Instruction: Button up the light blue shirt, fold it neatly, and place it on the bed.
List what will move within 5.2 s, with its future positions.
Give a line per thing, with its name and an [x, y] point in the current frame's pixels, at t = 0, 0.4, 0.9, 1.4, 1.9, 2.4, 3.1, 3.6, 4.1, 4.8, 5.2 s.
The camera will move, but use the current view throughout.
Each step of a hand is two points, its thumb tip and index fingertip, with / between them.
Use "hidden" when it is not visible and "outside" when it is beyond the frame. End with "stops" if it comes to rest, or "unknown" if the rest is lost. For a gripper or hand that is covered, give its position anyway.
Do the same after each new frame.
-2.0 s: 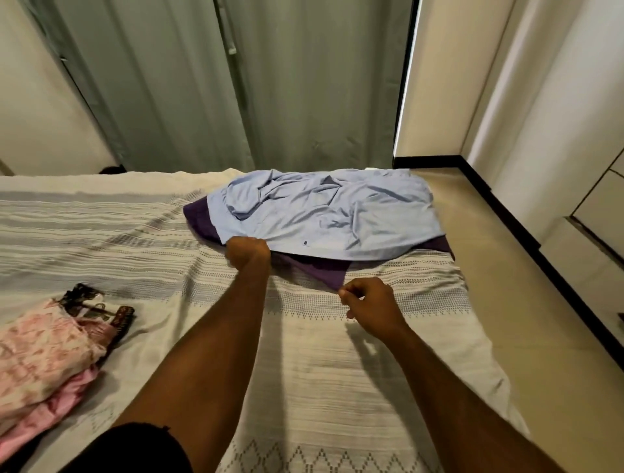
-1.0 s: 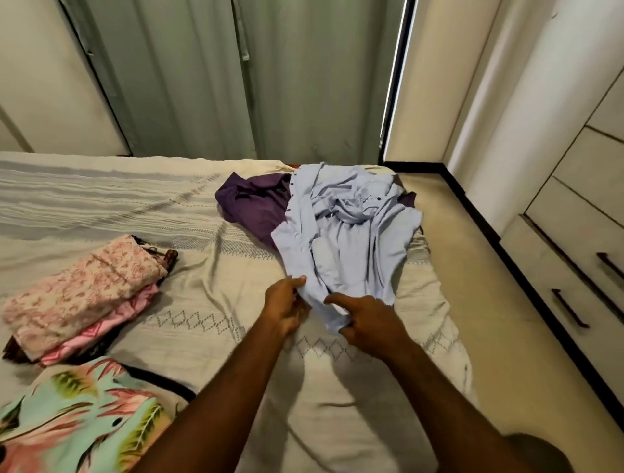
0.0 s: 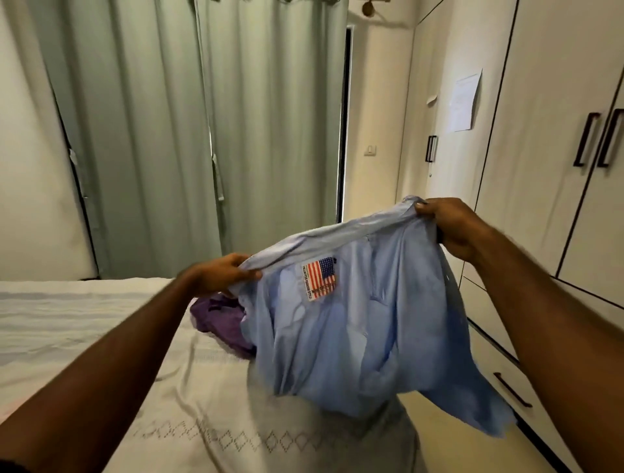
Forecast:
light blue button-up shirt: [351, 322] [335, 327] [330, 325] [332, 334] [330, 326] [296, 270] [227, 260] [248, 347] [237, 447] [250, 440] [255, 451]
left hand: [268, 279]/[268, 275] [241, 219]/[251, 226] [229, 229]/[238, 242] [236, 235]/[238, 228] [223, 200]/[229, 197] [135, 82]/[147, 84] [46, 53]/[51, 60] [152, 196]/[154, 199] [278, 470]/[279, 456] [298, 460]/[296, 447] outside
right hand: [414, 207]/[406, 210] [391, 255]/[385, 255] [424, 221]/[412, 217] [427, 240]/[422, 230] [419, 237]/[412, 234] [401, 120]/[375, 107] [334, 72]/[345, 104] [319, 197]/[327, 207] [290, 456]/[294, 430] [300, 458]/[314, 436] outside

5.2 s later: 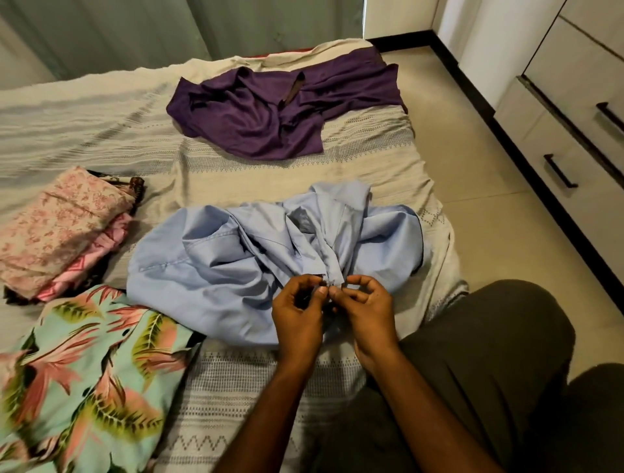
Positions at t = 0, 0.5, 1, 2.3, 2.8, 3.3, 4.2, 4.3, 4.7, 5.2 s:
light blue button-up shirt: [268, 263] [275, 268] [283, 276] [285, 281] [260, 273] [278, 278] [297, 290] [298, 282] [305, 248] [315, 285]
left hand: [322, 289]/[322, 285] [333, 297]/[330, 290] [346, 291]/[347, 287] [348, 297]/[355, 290] [372, 283]/[382, 260] [359, 283]/[359, 280] [333, 201]/[346, 201] [317, 169]/[329, 170] [308, 94]/[321, 99] [322, 253]/[317, 233]
right hand: [332, 288]/[343, 280] [343, 294]/[344, 294] [352, 296]/[352, 293] [357, 292]/[362, 290] [373, 284]/[376, 271] [378, 280]/[379, 276] [380, 239]/[375, 236] [375, 215]/[373, 227] [390, 153]/[378, 170] [383, 243]/[385, 242]

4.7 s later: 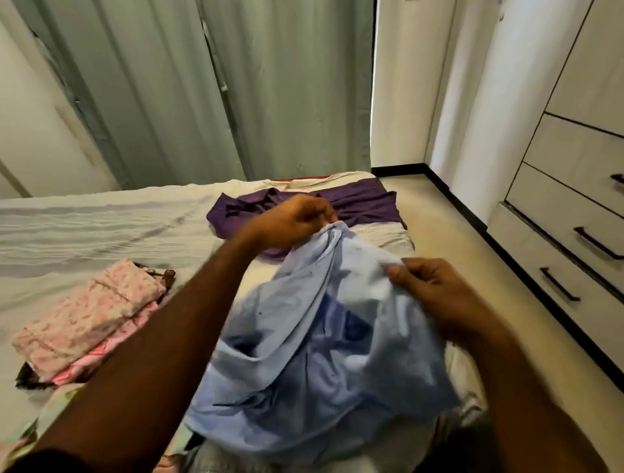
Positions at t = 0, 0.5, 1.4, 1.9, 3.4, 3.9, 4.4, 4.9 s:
light blue button-up shirt: [317, 346] [323, 387] [297, 372] [296, 375] [303, 374] [301, 374] [300, 375] [285, 370]
left hand: [326, 223]/[335, 227] [332, 353]/[328, 332] [373, 371]/[372, 358] [375, 367]/[372, 365] [377, 352]/[378, 345] [375, 359]/[381, 345] [374, 361]/[384, 343] [384, 346]/[401, 337]
right hand: [387, 270]/[379, 282] [390, 347]/[391, 346] [392, 354]/[390, 356] [389, 361]/[389, 367] [386, 353]/[387, 347] [384, 354]/[388, 352] [382, 352]/[385, 345] [381, 354]/[386, 347]

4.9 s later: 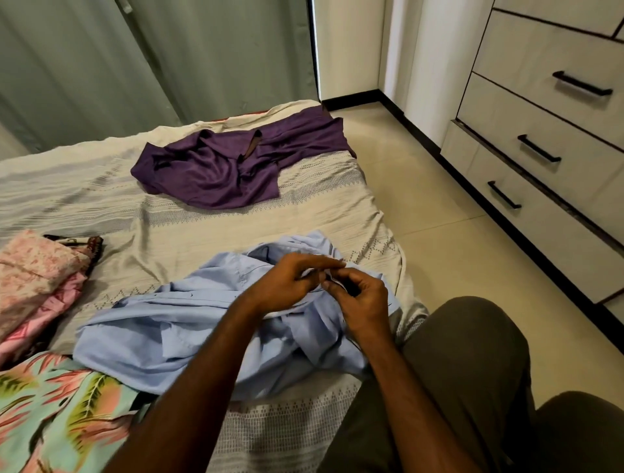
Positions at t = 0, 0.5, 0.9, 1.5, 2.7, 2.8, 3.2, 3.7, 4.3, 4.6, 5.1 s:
light blue button-up shirt: [222, 314] [230, 314] [234, 314] [237, 312] [230, 316] [225, 314] [264, 342] [256, 324] [255, 325] [261, 287] [241, 268]
left hand: [325, 272]/[341, 261] [326, 269]/[328, 265] [320, 271]/[323, 265] [317, 278]/[320, 276] [307, 265]/[305, 264] [303, 274]/[293, 276] [296, 288]/[289, 290] [264, 286]/[255, 285] [245, 303]/[246, 305] [227, 162]/[227, 168] [296, 249]/[299, 259]
right hand: [323, 281]/[328, 273] [328, 278]/[335, 271] [328, 277]/[333, 273] [342, 274]/[337, 267] [352, 275]/[354, 270] [354, 271]/[357, 276] [349, 274]/[350, 278] [347, 277]/[347, 277] [358, 276]/[361, 280] [339, 186]/[342, 192] [315, 250]/[314, 261]

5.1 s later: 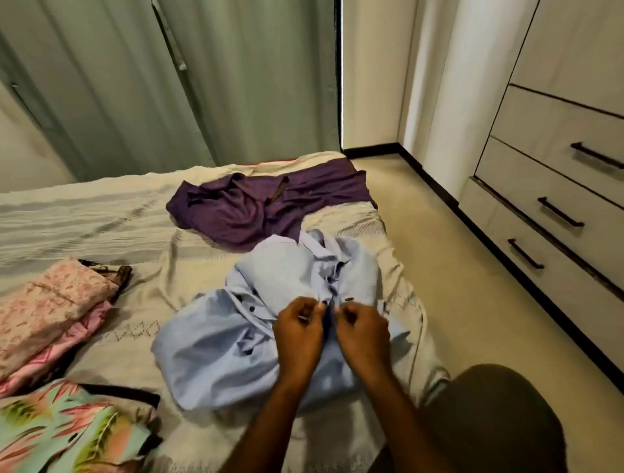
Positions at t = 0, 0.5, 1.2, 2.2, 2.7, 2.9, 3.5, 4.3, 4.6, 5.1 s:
light blue button-up shirt: [263, 317] [280, 333] [282, 330] [282, 328] [282, 321] [283, 323] [279, 330] [273, 329] [273, 331] [291, 345]
left hand: [319, 302]/[320, 312] [341, 346]/[347, 351] [343, 346]/[351, 354] [343, 337]/[349, 331] [355, 331]/[357, 326] [354, 332]/[354, 328] [359, 330]/[369, 326] [333, 356]/[329, 352] [348, 371]/[344, 355] [303, 347]/[294, 338]
right hand: [337, 304]/[335, 315] [355, 347]/[352, 352] [357, 345]/[357, 347] [358, 338]/[360, 337] [360, 336]/[361, 334] [364, 335]/[363, 334] [370, 334]/[363, 324] [378, 333]/[380, 339] [387, 329]/[387, 335] [381, 338]/[382, 347]

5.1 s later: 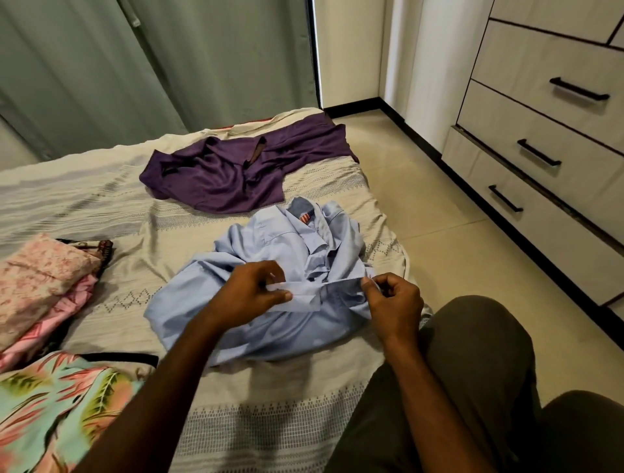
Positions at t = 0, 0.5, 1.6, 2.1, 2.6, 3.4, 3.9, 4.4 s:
light blue button-up shirt: [278, 293] [269, 293] [274, 254] [265, 244] [285, 262] [281, 259] stops
left hand: [290, 294]/[280, 286] [252, 269]/[251, 270] [240, 125]/[237, 138] [323, 245]/[324, 254] [341, 291]/[344, 289] [339, 285]/[342, 283] [338, 283]/[342, 282] [333, 291]/[340, 289]
right hand: [364, 279]/[366, 287] [369, 282]/[368, 284] [351, 140]/[355, 151] [338, 241]/[338, 249] [349, 287]/[347, 292] [348, 286]/[347, 284] [352, 286]/[344, 276] [342, 289]/[341, 287]

